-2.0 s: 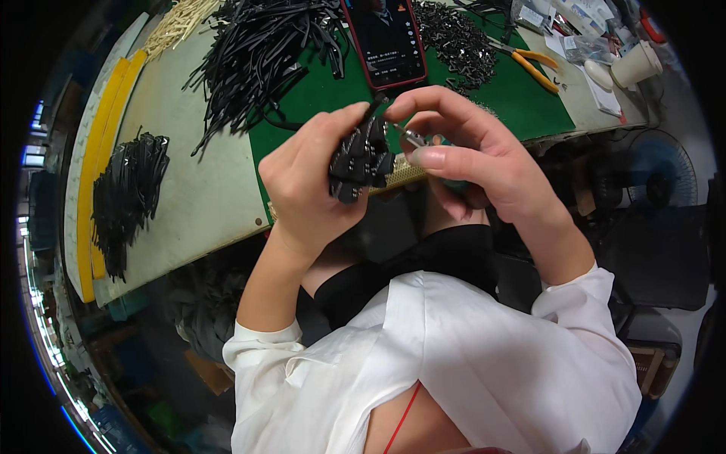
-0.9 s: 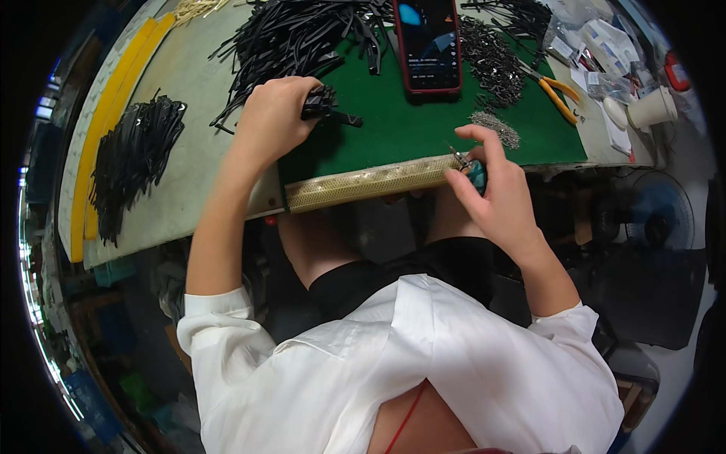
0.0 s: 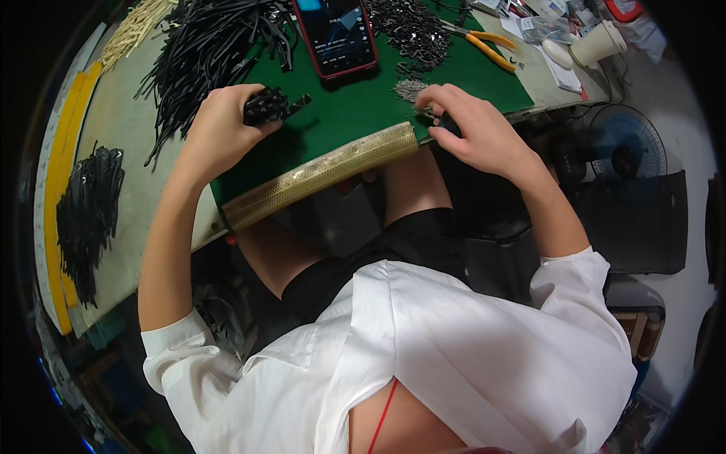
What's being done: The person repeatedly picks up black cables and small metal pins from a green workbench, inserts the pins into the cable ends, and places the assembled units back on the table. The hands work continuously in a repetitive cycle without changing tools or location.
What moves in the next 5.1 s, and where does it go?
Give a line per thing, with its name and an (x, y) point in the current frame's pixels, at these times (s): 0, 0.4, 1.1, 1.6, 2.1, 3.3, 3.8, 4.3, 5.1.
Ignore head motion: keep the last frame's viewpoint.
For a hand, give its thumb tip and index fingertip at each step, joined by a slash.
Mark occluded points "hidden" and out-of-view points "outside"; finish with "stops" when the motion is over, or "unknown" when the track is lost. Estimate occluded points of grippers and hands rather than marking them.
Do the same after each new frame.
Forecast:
teal-handled screwdriver: (445, 120) (437, 118) (435, 120) (426, 120) (415, 115) (374, 150) (405, 149) (400, 153) (413, 164)
thick bundle of black plastic strips: (265, 108) (276, 113) (285, 118) (239, 82) (246, 111) (186, 134) (60, 180) hidden hidden
left hand: (272, 129)/(269, 109) (276, 128)/(271, 108) (261, 130)/(268, 109) (267, 107)/(275, 72) (288, 112)/(278, 76) (193, 139)/(176, 115) (72, 167)/(59, 189) (110, 110)/(99, 99) (214, 76)/(233, 31)
right hand: (436, 128)/(424, 106) (431, 129)/(420, 110) (429, 129)/(417, 110) (421, 127)/(407, 110) (403, 127)/(378, 98) (350, 160)/(351, 101) (387, 158)/(381, 127) (381, 161)/(377, 130) (389, 174)/(388, 143)

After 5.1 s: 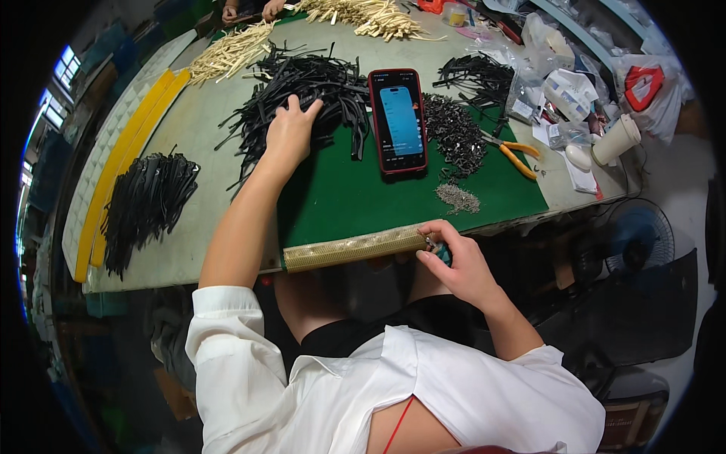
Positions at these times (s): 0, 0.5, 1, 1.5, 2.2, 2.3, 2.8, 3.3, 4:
teal-handled screwdriver: (440, 252) (448, 243) (478, 225) (479, 227) (477, 225) (478, 225) (463, 219) (421, 227) (406, 224)
small bunch of black plastic strips: hidden hidden hidden (376, 196) (375, 211) (375, 211) (384, 210) (385, 202) (384, 199)
left hand: (295, 137)/(318, 104) (305, 191)/(329, 141) (346, 188)/(352, 179) (375, 212)/(380, 191) (381, 220)/(381, 193) (380, 220)/(381, 195) (388, 219)/(387, 210) (388, 209)/(388, 195) (373, 211)/(379, 199)
right hand: (420, 257)/(424, 232) (430, 246)/(432, 223) (461, 229)/(466, 202) (475, 232)/(467, 204) (470, 230)/(465, 214) (470, 230)/(465, 214) (460, 223)/(449, 207) (411, 225)/(400, 202) (392, 228)/(405, 196)

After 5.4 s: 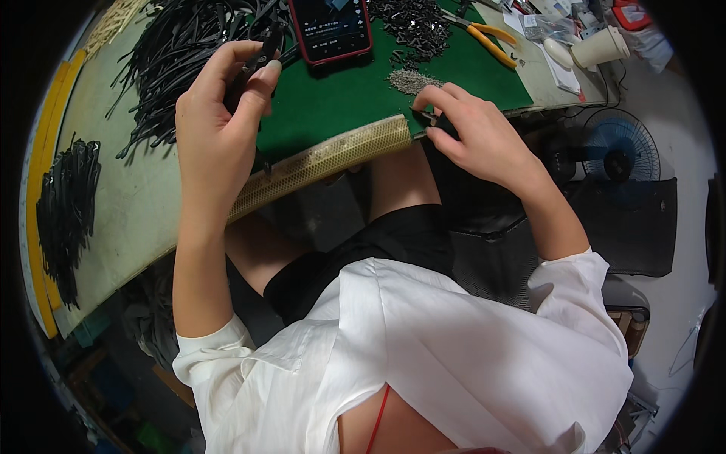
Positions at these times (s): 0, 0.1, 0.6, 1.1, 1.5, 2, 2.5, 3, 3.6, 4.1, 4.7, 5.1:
teal-handled screwdriver: (440, 121) (440, 121) (439, 116) (435, 113) (421, 112) (377, 145) (372, 156) (375, 130) (448, 122) (431, 122) (421, 114) (375, 146)
small bunch of black plastic strips: (256, 68) (257, 71) (267, 92) (272, 95) (275, 106) (306, 120) (313, 141) (275, 64) (224, 39) (258, 84) (282, 124) (305, 132)
left hand: (270, 70)/(269, 52) (271, 77)/(270, 52) (279, 99)/(277, 64) (275, 117)/(279, 73) (281, 126)/(282, 83) (304, 121)/(301, 102) (293, 141)/(306, 108) (250, 70)/(252, 51) (237, 37)/(223, 39) (267, 101)/(280, 62) (288, 122)/(292, 94) (295, 129)/(303, 91)
right hand: (433, 128)/(423, 109) (433, 125)/(423, 108) (432, 121)/(424, 100) (427, 115)/(418, 95) (418, 116)/(405, 95) (357, 141)/(336, 110) (357, 120)/(331, 115) (346, 141)/(363, 86) (440, 129)/(430, 107) (424, 127)/(414, 109) (411, 123)/(396, 100) (357, 124)/(328, 101)

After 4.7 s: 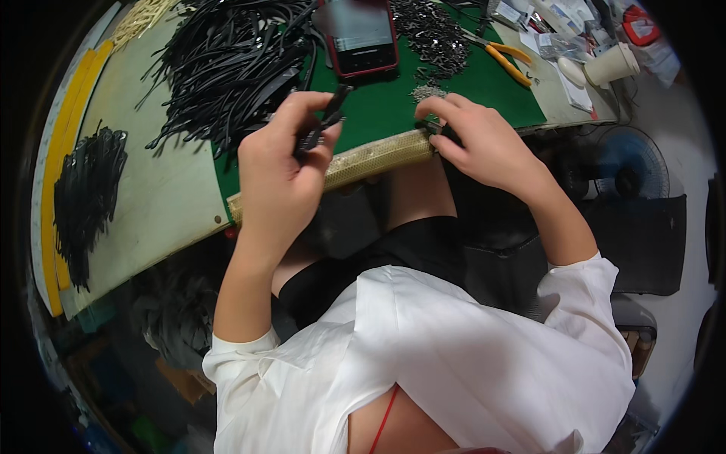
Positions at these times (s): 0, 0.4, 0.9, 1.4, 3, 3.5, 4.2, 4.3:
teal-handled screwdriver: (442, 129) (403, 155) (393, 160) (422, 153) (448, 127) (401, 151) (404, 150) (410, 149)
small bunch of black plastic strips: (318, 129) (339, 138) (349, 151) (283, 80) (322, 138) (339, 140) (283, 71) (283, 64)
left hand: (323, 128)/(328, 103) (329, 135)/(339, 101) (322, 157)/(342, 112) (258, 84)/(261, 73) (320, 141)/(328, 97) (328, 144)/(342, 100) (272, 66)/(270, 50) (275, 62)/(271, 47)
right hand: (433, 137)/(420, 115) (388, 134)/(362, 112) (383, 132)/(376, 119) (400, 160)/(406, 117) (437, 136)/(418, 111) (384, 131)/(361, 104) (383, 158)/(393, 107) (389, 155)/(399, 106)

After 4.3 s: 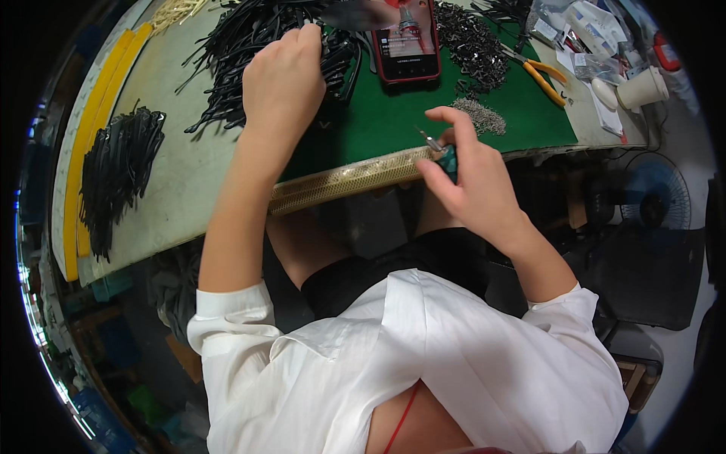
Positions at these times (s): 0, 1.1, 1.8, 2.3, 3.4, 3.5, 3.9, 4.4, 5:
teal-handled screwdriver: (445, 158) (499, 146) (482, 144) (441, 162) (469, 167) (473, 163) (487, 150) (504, 145) (501, 148)
small bunch of black plastic strips: (326, 65) (321, 111) (340, 121) (375, 137) (310, 105) (310, 105) (337, 79) (347, 99) (368, 102)
left hand: (319, 63)/(316, 47) (356, 117)/(364, 83) (370, 124)/(363, 97) (371, 132)/(379, 107) (371, 37)/(395, 26) (347, 11)/outside (333, 85)/(328, 69) (341, 81)/(364, 76) (349, 82)/(371, 77)
right hand: (424, 162)/(437, 115) (495, 150)/(483, 131) (480, 149)/(465, 126) (425, 142)/(402, 117) (443, 169)/(458, 130) (450, 167)/(463, 129) (464, 151)/(473, 116) (484, 145)/(491, 117) (493, 151)/(489, 132)

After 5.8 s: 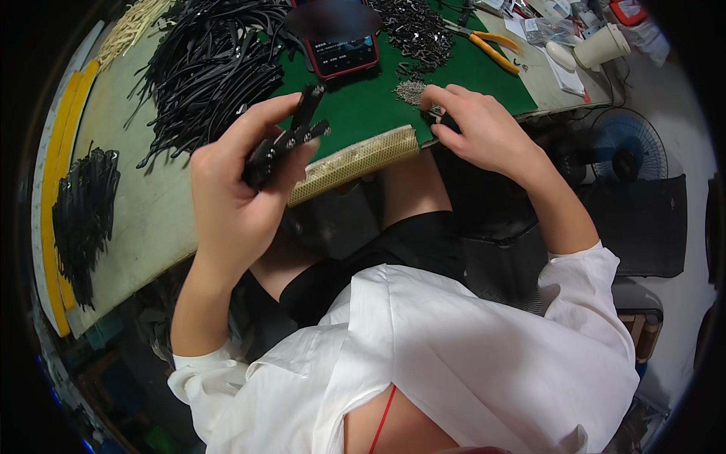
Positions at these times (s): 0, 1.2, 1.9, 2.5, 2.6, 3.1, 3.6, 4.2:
teal-handled screwdriver: (445, 119) (381, 164) (385, 162) (443, 143) (447, 142) (463, 121) (458, 124) (442, 121)
small bunch of black plastic strips: (284, 144) (320, 160) (238, 111) (225, 81) (216, 76) (243, 132) (256, 136) (258, 132)
left hand: (304, 147)/(303, 104) (309, 153)/(314, 119) (238, 115)/(234, 85) (234, 90)/(217, 79) (226, 87)/(211, 75) (257, 151)/(262, 102) (272, 151)/(273, 115) (280, 140)/(273, 119)
right hand: (439, 126)/(430, 107) (360, 156)/(338, 126) (363, 173)/(370, 116) (421, 149)/(422, 116) (424, 145)/(426, 115) (454, 131)/(443, 105) (455, 129)/(439, 112) (445, 129)/(427, 110)

